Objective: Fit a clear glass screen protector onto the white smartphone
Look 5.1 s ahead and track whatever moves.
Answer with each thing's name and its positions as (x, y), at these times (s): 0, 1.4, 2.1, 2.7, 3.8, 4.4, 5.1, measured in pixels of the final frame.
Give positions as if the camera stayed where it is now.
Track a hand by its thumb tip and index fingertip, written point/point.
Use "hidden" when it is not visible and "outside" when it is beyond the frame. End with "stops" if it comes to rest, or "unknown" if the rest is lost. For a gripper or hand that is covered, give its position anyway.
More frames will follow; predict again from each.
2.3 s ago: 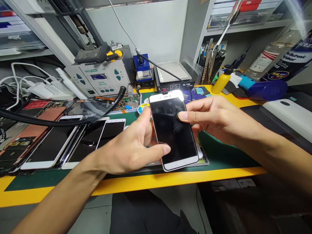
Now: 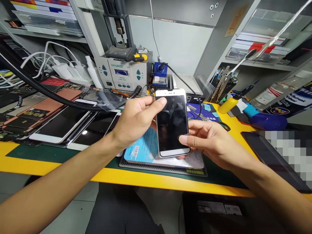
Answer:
white smartphone: (173, 123) (170, 125) (165, 126) (168, 124) (171, 120) (182, 109) (186, 109)
clear glass screen protector: (173, 122) (174, 124) (175, 123) (173, 123) (174, 118) (181, 107) (185, 105)
right hand: (182, 145)/(190, 142) (182, 144)/(182, 140) (183, 140)/(180, 136) (183, 139)/(182, 132) (185, 130)/(184, 133) (200, 103)/(195, 117) (209, 97)/(212, 126)

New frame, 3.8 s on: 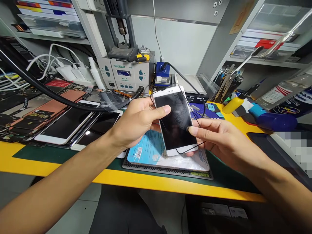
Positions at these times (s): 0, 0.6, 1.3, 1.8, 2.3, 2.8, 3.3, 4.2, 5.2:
white smartphone: (175, 121) (186, 110) (190, 110) (191, 107) stops
clear glass screen protector: (178, 119) (185, 107) (189, 105) (190, 102) (190, 104) stops
left hand: (178, 108)/(176, 108) (175, 113)/(174, 106) (181, 112)/(181, 114) (179, 108)/(178, 114) (181, 111)/(175, 113) (177, 106)/(175, 114) (176, 105)/(171, 111) (178, 105)/(173, 110) (178, 108)/(175, 110)
right hand: (190, 131)/(189, 134) (205, 103)/(199, 118) (214, 97)/(218, 127) (217, 101)/(225, 122) (223, 95)/(222, 120) (217, 103)/(222, 122) (216, 104)/(216, 120) (218, 100)/(220, 119) (219, 95)/(219, 118)

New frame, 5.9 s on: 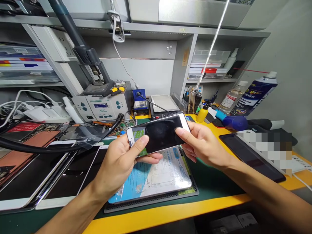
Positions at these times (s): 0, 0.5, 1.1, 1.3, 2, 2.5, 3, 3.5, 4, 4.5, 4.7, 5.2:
white smartphone: (158, 135) (159, 135) (159, 137) (161, 135) (158, 136) (161, 136) (160, 135) (160, 136) (161, 135) (161, 135) (161, 136) (153, 142)
clear glass screen protector: (158, 133) (159, 136) (159, 139) (160, 139) (158, 138) (160, 138) (159, 137) (160, 137) (160, 136) (160, 135) (161, 136) (153, 142)
left hand: (152, 136)/(153, 136) (155, 140)/(155, 138) (153, 141)/(156, 138) (153, 138)/(156, 142) (154, 142)/(154, 141) (161, 145)/(155, 142) (157, 141)/(151, 146) (158, 141)/(151, 146) (157, 138)/(150, 144) (152, 133)/(147, 143) (151, 134)/(146, 144) (137, 123)/(143, 130)
right hand: (176, 129)/(185, 137) (178, 132)/(184, 137) (176, 126)/(181, 143) (177, 124)/(180, 144) (176, 124)/(183, 148) (180, 116)/(172, 139) (181, 120)/(174, 142) (181, 121)/(172, 141) (181, 121)/(176, 144) (181, 123)/(178, 146) (181, 124)/(175, 145) (171, 136)/(167, 158)

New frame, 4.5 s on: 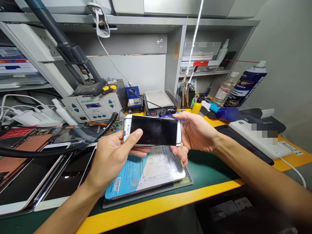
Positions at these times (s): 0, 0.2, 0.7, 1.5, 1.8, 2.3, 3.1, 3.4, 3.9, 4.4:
white smartphone: (153, 131) (153, 131) (146, 138) (136, 148) (139, 155) (139, 153) (138, 152) (138, 153) (134, 145) (135, 143)
clear glass screen protector: (153, 131) (153, 131) (146, 138) (136, 148) (141, 156) (139, 155) (158, 126) (158, 126) (159, 119) (163, 114)
left hand: (144, 130)/(140, 140) (143, 130)/(139, 140) (129, 120)/(135, 127) (129, 127)/(153, 136) (137, 128)/(160, 142) (136, 129)/(159, 143) (132, 126)/(155, 143) (135, 126)/(159, 144) (146, 134)/(153, 140) (142, 127)/(151, 130)
right hand: (173, 118)/(170, 140) (173, 119)/(168, 140) (164, 131)/(160, 152) (159, 128)/(166, 135) (158, 131)/(156, 128) (157, 131)/(155, 124) (177, 108)/(175, 108) (175, 107)/(174, 108) (165, 113)/(159, 114) (168, 119)/(154, 119)

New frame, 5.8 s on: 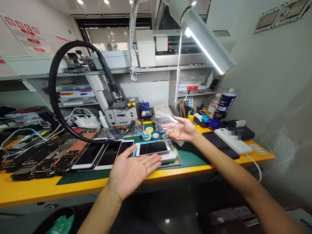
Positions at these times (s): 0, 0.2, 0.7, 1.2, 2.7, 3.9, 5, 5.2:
clear glass screen protector: (169, 125) (169, 125) (168, 128) (165, 131) (133, 131) (134, 131) stops
small white cleaning wipe: (180, 143) (180, 143) hidden hidden (180, 139) (159, 131) (143, 131) (142, 139)
left hand: (140, 145)/(154, 154) (141, 148)/(154, 156) (144, 141)/(138, 122) (160, 143)/(154, 117) (122, 124)/(143, 119) (124, 126)/(146, 121) (131, 128)/(146, 122) (129, 127)/(146, 121)
right hand: (173, 118)/(162, 127) (172, 119)/(162, 127) (171, 121)/(166, 132) (169, 124)/(168, 138) (178, 137)/(180, 136) (157, 127)/(156, 126) (139, 130)/(134, 132) (140, 136)/(139, 141)

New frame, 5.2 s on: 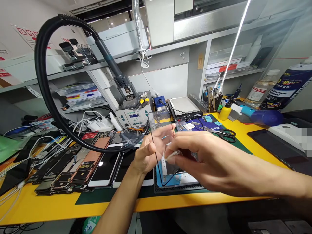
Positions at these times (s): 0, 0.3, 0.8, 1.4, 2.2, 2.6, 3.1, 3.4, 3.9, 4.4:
clear glass screen protector: (164, 148) (162, 147) (160, 144) (167, 144) (170, 144) (165, 140) (168, 139) (170, 138) (164, 133) (167, 138)
small white cleaning wipe: (171, 155) (180, 156) (190, 141) (185, 132) (172, 146) (174, 175) (179, 131) (174, 128) (173, 161) (178, 125)
left hand: (154, 144)/(173, 127) (148, 141)/(175, 129) (142, 135)/(171, 127) (153, 136)/(177, 129) (162, 137)/(178, 132) (156, 133)/(175, 128) (156, 127)/(177, 128) (160, 128)/(179, 128) (153, 123)/(171, 125) (156, 128)/(177, 128)
right hand: (174, 160)/(174, 168) (184, 160)/(185, 163) (189, 135)/(185, 136) (186, 132)/(182, 132) (184, 145)/(176, 148) (188, 171)/(185, 179) (185, 131)/(183, 131) (181, 130)/(178, 133) (181, 162)/(179, 167) (184, 127)/(182, 128)

